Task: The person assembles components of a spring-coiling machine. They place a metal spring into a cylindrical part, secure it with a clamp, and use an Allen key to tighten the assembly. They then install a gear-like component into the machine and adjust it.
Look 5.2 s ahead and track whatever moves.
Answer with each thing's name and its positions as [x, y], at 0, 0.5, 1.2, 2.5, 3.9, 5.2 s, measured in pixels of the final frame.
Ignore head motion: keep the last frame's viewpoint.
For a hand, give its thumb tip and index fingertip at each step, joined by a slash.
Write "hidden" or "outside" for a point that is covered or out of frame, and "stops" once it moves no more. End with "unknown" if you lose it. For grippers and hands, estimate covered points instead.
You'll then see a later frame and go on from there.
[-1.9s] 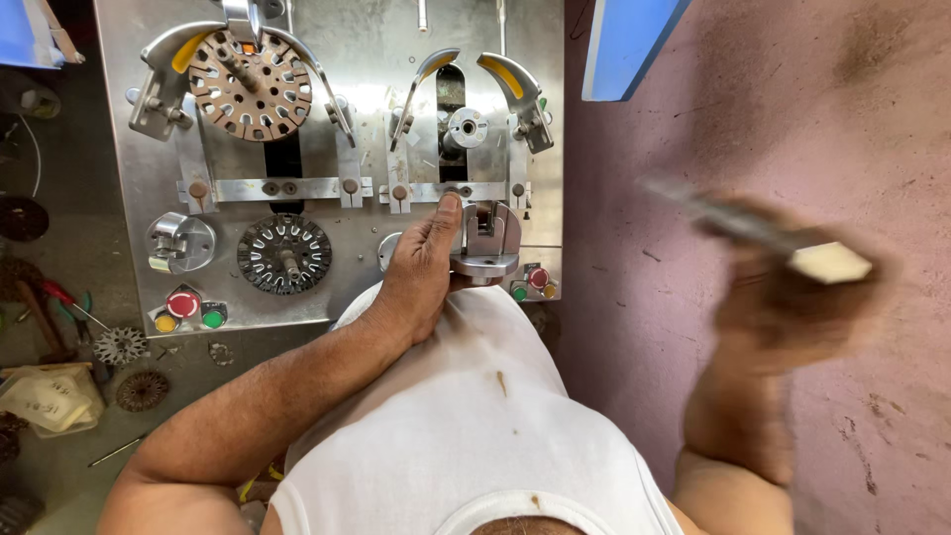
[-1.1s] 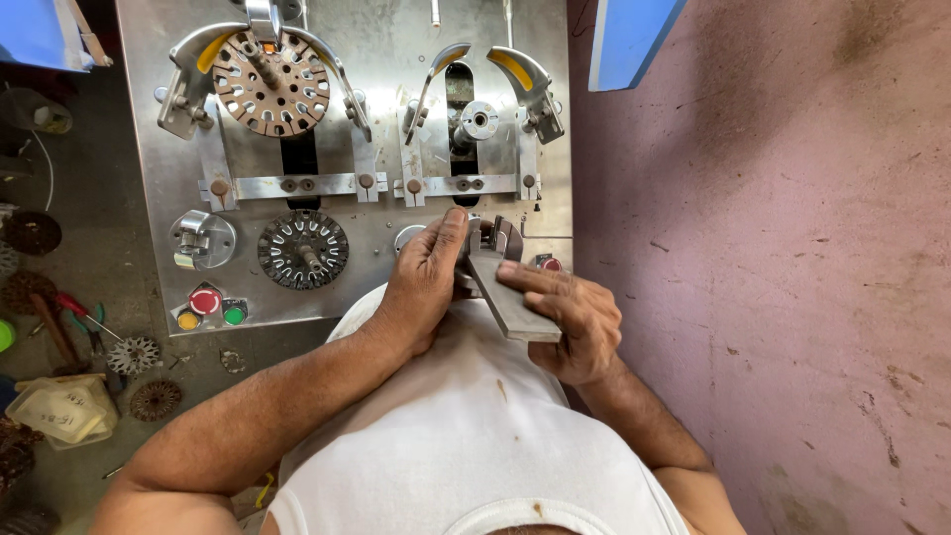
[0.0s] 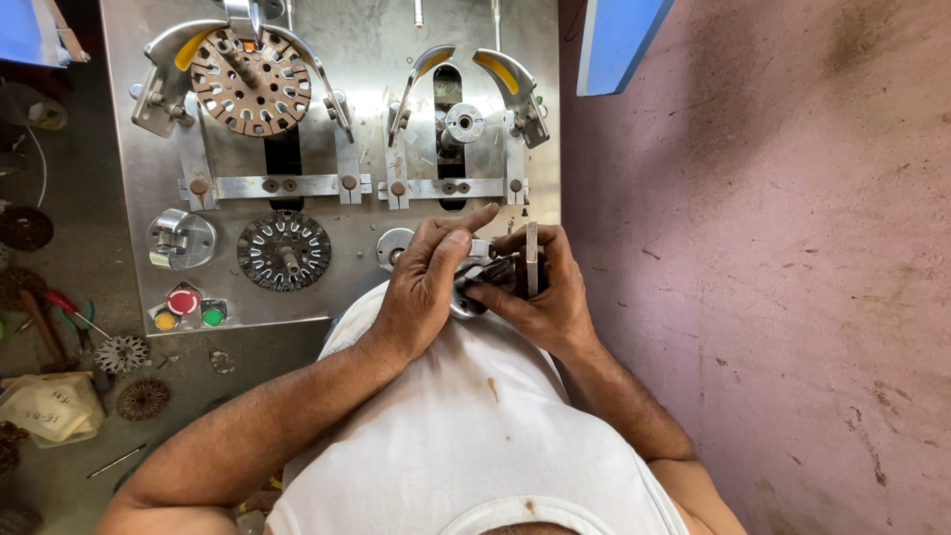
flat metal file: [532, 260] [578, 240] [584, 232] hidden hidden hidden
round steel clamp fixture: [483, 276] [493, 262] [496, 258] [349, 280] [364, 286] hidden
metal coil spring: hidden hidden hidden [396, 256] [397, 234] [392, 266]
left hand: [458, 236]/[492, 217] [465, 228]/[500, 228] [473, 222]/[503, 230] [372, 274]/[347, 260] [388, 295]/[374, 274] [409, 296]/[381, 249]
right hand: [487, 287]/[524, 241] [506, 269]/[550, 227] [519, 260]/[562, 217] unknown

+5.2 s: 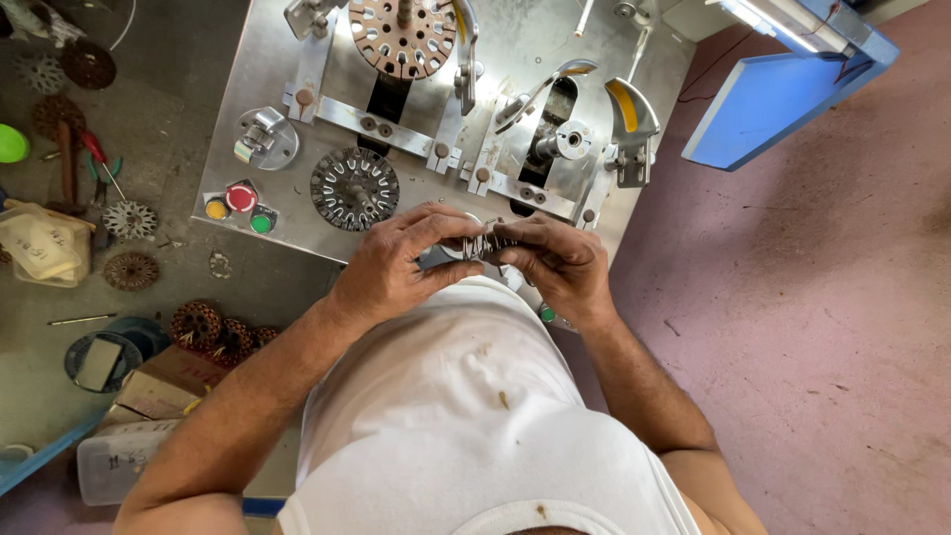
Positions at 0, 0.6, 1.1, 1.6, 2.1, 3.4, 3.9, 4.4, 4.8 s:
metal coil spring: [481, 245] [482, 276] [491, 377] [490, 406] [497, 347] [461, 242] [463, 243] [461, 247] [456, 239]
left hand: [479, 280]/[476, 224] [480, 317]/[461, 266] [450, 388]/[430, 374] [440, 417]/[436, 415] [470, 367]/[464, 342] [381, 273]/[371, 261] [388, 276]/[378, 260] [389, 277]/[379, 255] [395, 276]/[383, 265]
right hand: [506, 258]/[502, 229] [502, 285]/[509, 252] [517, 389]/[544, 362] [531, 405]/[551, 394] [504, 372]/[518, 314] [469, 258]/[469, 237] [479, 255]/[471, 238] stops

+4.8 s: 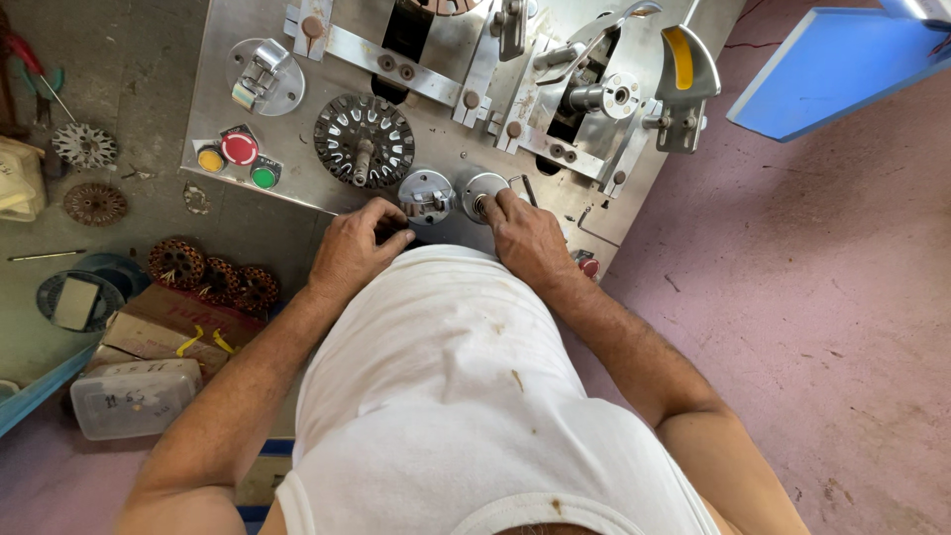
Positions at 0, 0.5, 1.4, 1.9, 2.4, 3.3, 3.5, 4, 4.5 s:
round steel clamp fixture: [425, 198] [430, 199] [430, 203] [426, 200] [498, 220] [493, 210] [490, 214] [491, 214] [494, 223]
left hand: [412, 239]/[399, 225] [438, 241]/[424, 226] [403, 242]/[390, 229] [407, 227]/[397, 189] [466, 227]/[468, 219] [468, 220]/[462, 215] [468, 222]/[458, 215] [467, 220]/[453, 208] [460, 252]/[501, 194]
right hand: [499, 219]/[489, 199] [496, 221]/[489, 202] [487, 216]/[489, 211] [446, 213]/[440, 183] [534, 227]/[521, 215] [525, 215]/[502, 198] [515, 214]/[495, 196] [510, 213]/[496, 192] [609, 250]/[613, 239]

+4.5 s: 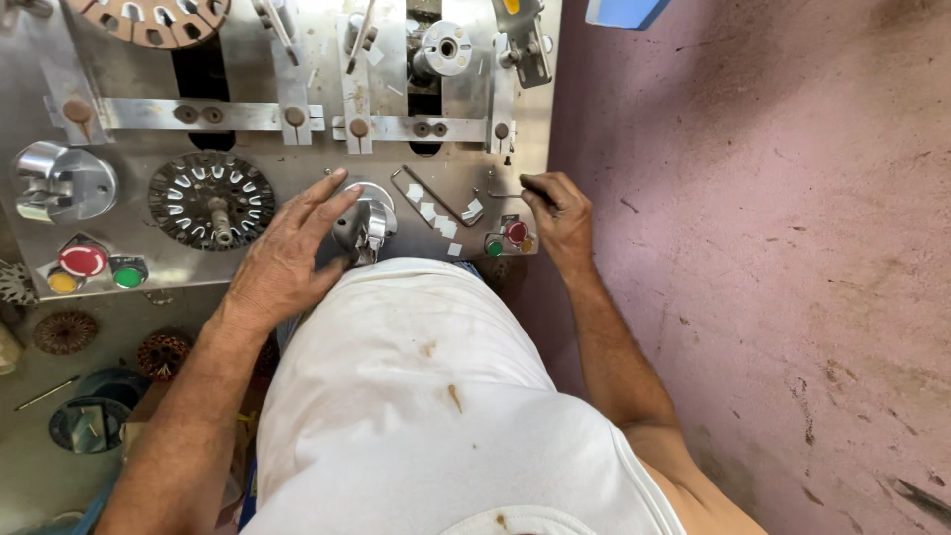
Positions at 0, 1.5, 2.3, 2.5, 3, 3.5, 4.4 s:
small thin Allen key: [507, 195] [510, 216] [510, 216] [493, 210] [515, 201] [422, 257] [396, 265]
left hand: [348, 267]/[356, 193] [368, 273]/[381, 204] [361, 280]/[372, 208] stops
right hand: [517, 192]/[515, 179] [392, 253]/[398, 240] [451, 221]/[454, 210] [502, 209]/[503, 199] [522, 197]/[529, 195] [412, 257]/[421, 245] [378, 256]/[393, 251]

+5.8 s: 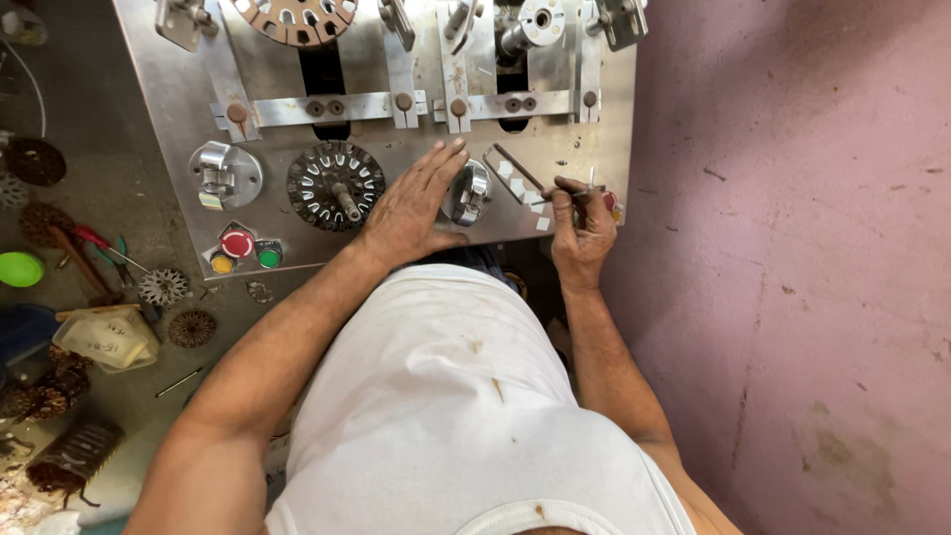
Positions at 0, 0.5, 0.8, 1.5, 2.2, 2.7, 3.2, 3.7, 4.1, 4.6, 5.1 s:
round steel clamp fixture: [468, 193] [458, 191] [454, 184] [450, 190] [444, 195] [445, 192] stops
small thin Allen key: [584, 187] [569, 159] [502, 157] [464, 142] [472, 156] [467, 148] [462, 139] [462, 152] [466, 163] [471, 170] [458, 165]
left hand: [462, 237]/[459, 157] [410, 189]/[411, 184] [423, 175]/[425, 175] [440, 206]/[436, 181] [484, 213]/[413, 154] [484, 212]/[415, 150] [475, 195]/[425, 170] stops
right hand: [557, 192]/[558, 183] [547, 171]/[548, 162] [486, 158]/[478, 148] [461, 170]/[464, 158] [460, 184]/[459, 169] [452, 179]/[458, 165] [472, 148]/[467, 135] [466, 165]/[459, 153] [457, 183]/[455, 169] [454, 184]/[456, 168] [453, 179]/[468, 161]

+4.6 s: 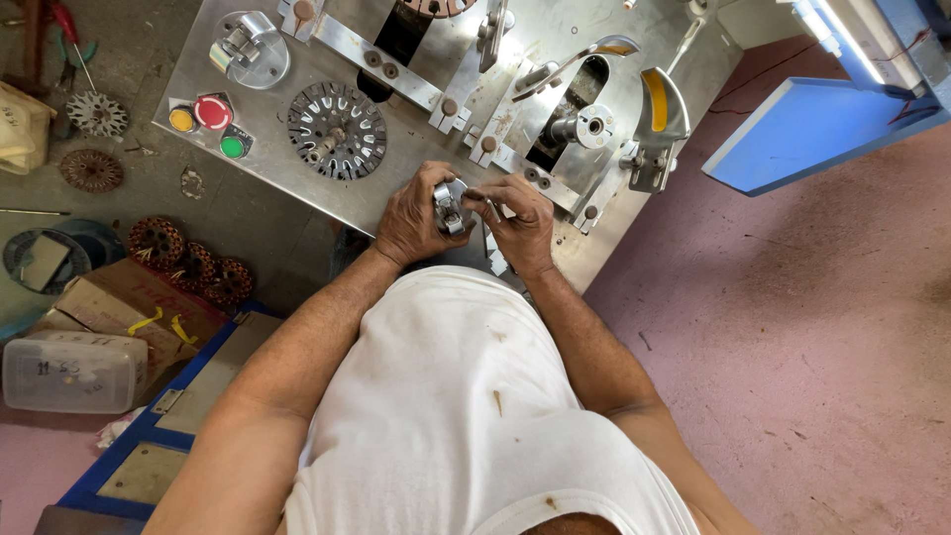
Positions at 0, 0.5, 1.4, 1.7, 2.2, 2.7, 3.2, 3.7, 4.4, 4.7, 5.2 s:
small thin Allen key: [489, 205] [480, 193] [487, 198] [488, 204] [484, 185] [485, 189] [484, 191] hidden hidden hidden [499, 226]
left hand: [469, 225]/[448, 175] [469, 224]/[449, 175] [469, 224]/[450, 175] [469, 225]/[451, 175] [470, 227]/[451, 176] [471, 227]/[451, 176] [470, 224]/[450, 174] [465, 225]/[451, 174] [465, 224]/[450, 175] [470, 226]/[450, 173] [454, 241]/[461, 182]
right hand: [463, 205]/[474, 194] [464, 200]/[486, 195] [463, 199]/[477, 192] [464, 202]/[474, 193] [464, 202]/[476, 195] [469, 201]/[473, 183] [470, 196]/[481, 176] [514, 196]/[484, 185] [511, 193]/[483, 187] [509, 192]/[481, 183] [503, 241]/[508, 224]

